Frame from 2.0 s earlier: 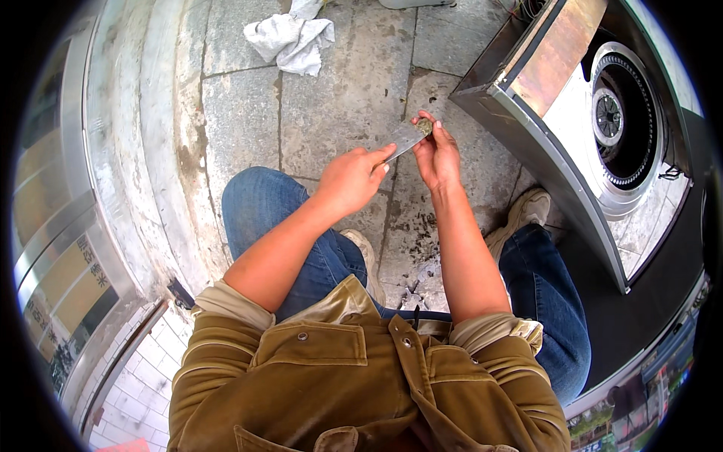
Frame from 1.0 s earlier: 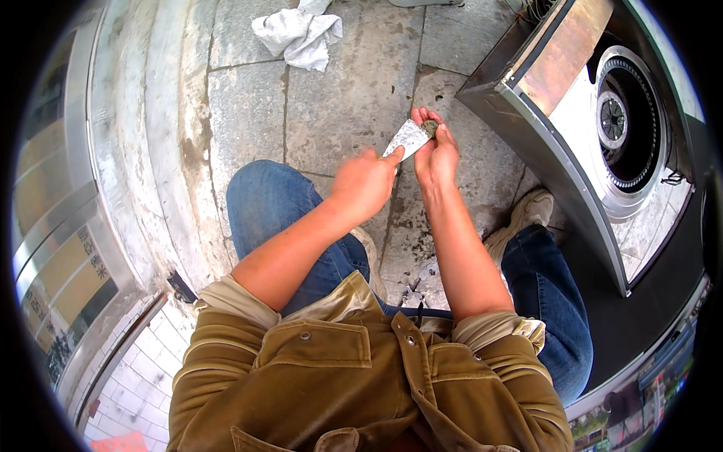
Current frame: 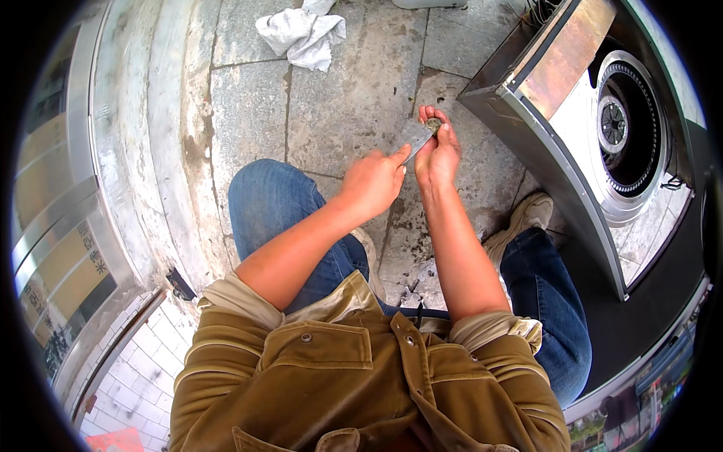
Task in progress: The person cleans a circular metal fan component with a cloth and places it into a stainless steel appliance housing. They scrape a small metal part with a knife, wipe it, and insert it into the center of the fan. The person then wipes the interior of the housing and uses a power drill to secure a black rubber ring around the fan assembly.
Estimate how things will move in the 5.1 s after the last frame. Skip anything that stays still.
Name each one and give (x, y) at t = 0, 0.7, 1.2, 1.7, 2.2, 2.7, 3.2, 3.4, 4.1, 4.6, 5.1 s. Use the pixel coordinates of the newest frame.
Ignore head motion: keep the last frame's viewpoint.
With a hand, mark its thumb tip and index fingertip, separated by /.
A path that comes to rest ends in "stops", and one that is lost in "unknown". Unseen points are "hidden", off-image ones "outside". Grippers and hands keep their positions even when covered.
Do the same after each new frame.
putty knife with wooden handle: (410, 145) (409, 151) (403, 164) (396, 144) (412, 135) (412, 136) (416, 132) (416, 131) (420, 124) (410, 109) (422, 130)
left hand: (400, 171)/(405, 150) (417, 168)/(417, 156) (406, 170)/(408, 150) (405, 160)/(407, 147) (407, 173)/(413, 150) (413, 156)/(413, 144) (399, 171)/(410, 150) (400, 170)/(410, 148) (402, 169)/(411, 147) (394, 148)/(396, 127) (405, 166)/(411, 145)

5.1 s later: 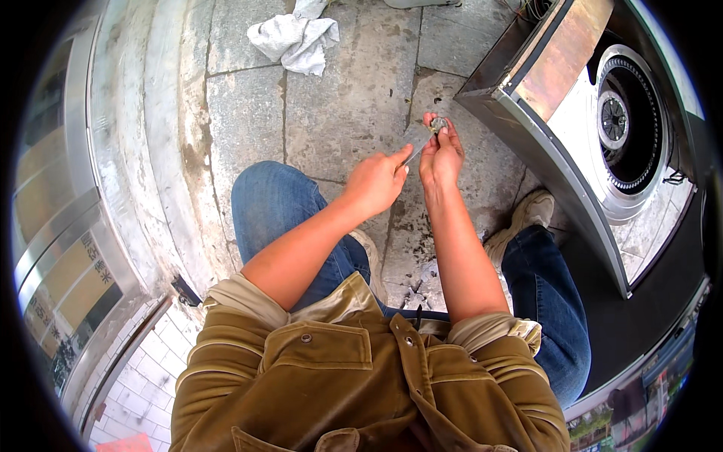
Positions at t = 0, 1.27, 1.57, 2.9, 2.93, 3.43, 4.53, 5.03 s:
putty knife with wooden handle: (411, 148) (381, 142) (364, 167) stops
small round metal fan cap: (437, 124) (439, 138) (433, 131) (386, 113) (388, 113) hidden (383, 129) (410, 129)
white cloth rag: (294, 40) (294, 40) (294, 31) (382, 80) (385, 80) (387, 97) (381, 100) (395, 94)
left hand: (403, 170)/(409, 148) (382, 169)/(382, 147) (325, 67)/(322, 55) (367, 88)/(381, 87) (366, 88)/(381, 87) (387, 138)/(396, 117) (382, 111)/(387, 99) (397, 118)/(395, 107)
right hand: (445, 128)/(444, 118) (446, 131)/(439, 122) (445, 129)/(435, 118) (400, 116)/(389, 106) (402, 116)/(391, 105) (401, 121)/(388, 115) (383, 131)/(383, 111) (387, 125)/(395, 112)

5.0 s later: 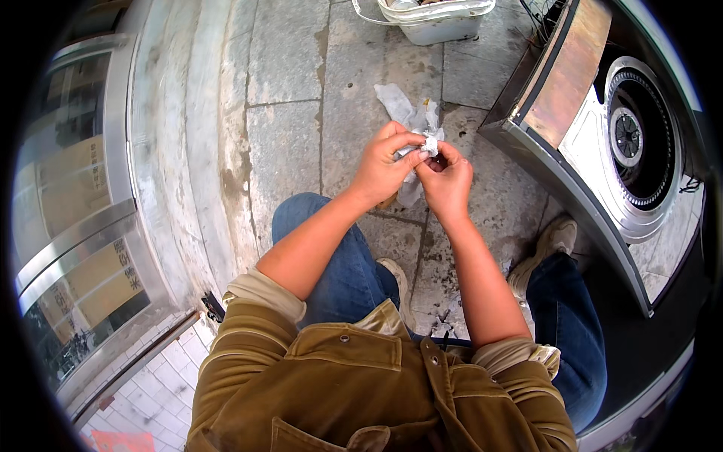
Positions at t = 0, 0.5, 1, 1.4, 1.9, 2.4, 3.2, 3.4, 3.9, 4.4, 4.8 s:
small round metal fan cap: (435, 162) (425, 157) (414, 152) (427, 145) (413, 148) (425, 153) (492, 185) stops
white cloth rag: (418, 130) (419, 133) (403, 140) (411, 143) (407, 132) (377, 123) (420, 140) stops
left hand: (422, 152)/(421, 141) (420, 153)/(418, 142) (397, 130)/(404, 129) (416, 150)/(417, 137) (409, 137)/(404, 132) (320, 99)/(319, 90) (404, 184)/(402, 172) (404, 178)/(404, 165) (471, 100)/(480, 76) (548, 115)/(565, 87) (554, 100)/(566, 72)
right hand: (414, 158)/(421, 146) (416, 153)/(428, 132) (418, 160)/(419, 137) (430, 148)/(433, 130) (417, 157)/(417, 138) (438, 158)/(421, 138) (485, 186)/(494, 175) (480, 192)/(489, 180) (474, 201)/(484, 186) (591, 334)/(608, 306) (470, 368)/(468, 367)

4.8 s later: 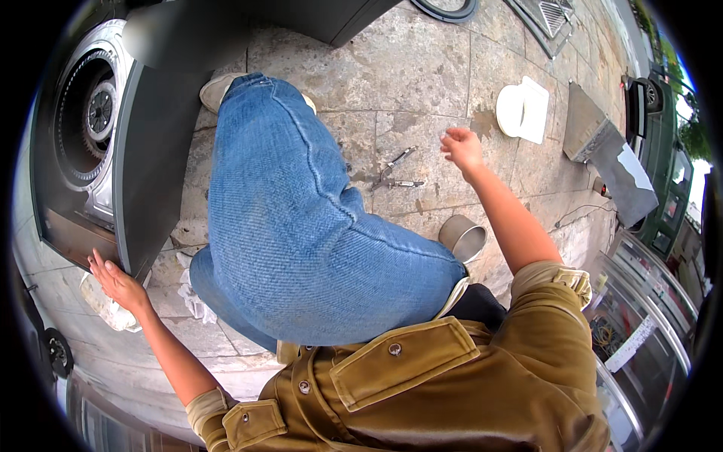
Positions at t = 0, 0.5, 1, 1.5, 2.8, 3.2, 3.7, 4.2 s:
metal pliers: (390, 173) hidden hidden hidden (109, 85) stops
left hand: (108, 262)/(93, 249) (110, 261)/(97, 245) (116, 253)/(101, 245) (116, 254)/(103, 245) (124, 254)/(109, 248) (122, 255)/(109, 247) (108, 161)/(106, 156) (106, 163)/(105, 160)
right hand: (437, 138)/(440, 136) (406, 169)/(404, 150) (415, 153)/(420, 138) (418, 143)/(424, 131) (123, 79)/(113, 60) (123, 80)/(112, 64) (119, 69)/(113, 65) (125, 67)/(115, 62)

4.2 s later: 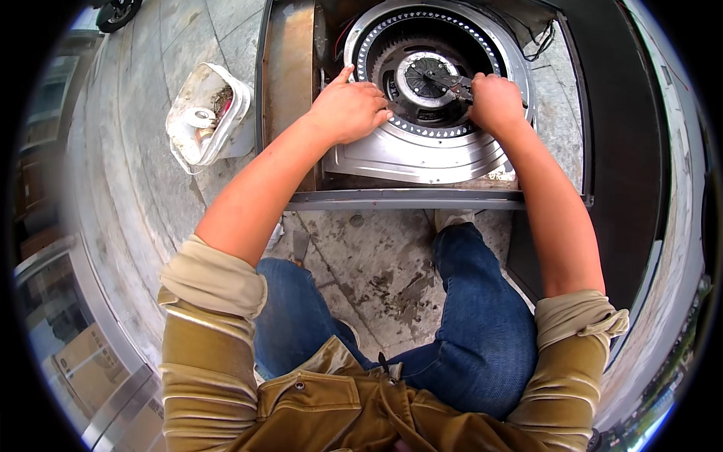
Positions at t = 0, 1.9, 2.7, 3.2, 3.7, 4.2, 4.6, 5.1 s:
metal pliers: (454, 85) hidden (453, 86) (455, 87) (494, 58) (303, 294) (334, 247) (309, 230)
left hand: (387, 115)/(382, 102) (397, 124)/(392, 104) (393, 120)/(385, 101) (392, 117)/(382, 100) (337, 147)/(340, 104) (325, 284)/(320, 260) (346, 234)/(346, 233) (358, 232)/(356, 213)

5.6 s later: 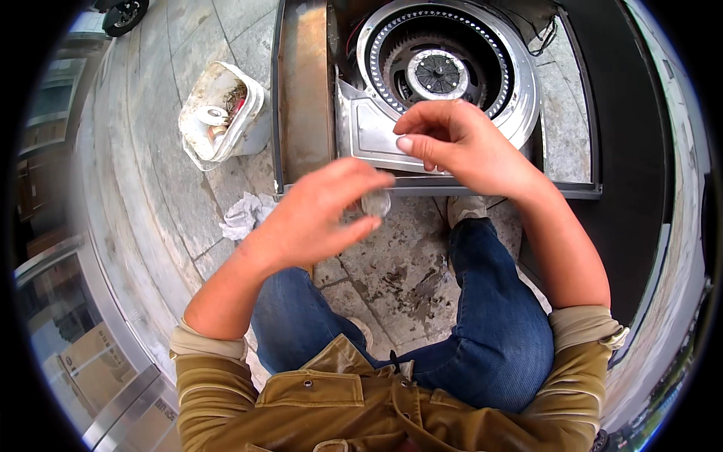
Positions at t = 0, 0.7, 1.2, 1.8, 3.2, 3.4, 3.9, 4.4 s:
small round metal fan cap: (376, 202) (446, 79) (452, 72) (444, 65) (444, 70) (443, 71) (442, 70) (433, 69)
left hand: (375, 224)/(395, 192) (412, 112)/(409, 89) (416, 119)/(408, 103) stops
right hand: (402, 146)/(403, 142) (452, 82)/(448, 77) (455, 73)/(454, 69) (446, 66)/(444, 67) (446, 68)/(444, 65) (447, 71)/(447, 67) (444, 68)/(448, 62) (437, 71)/(418, 64)

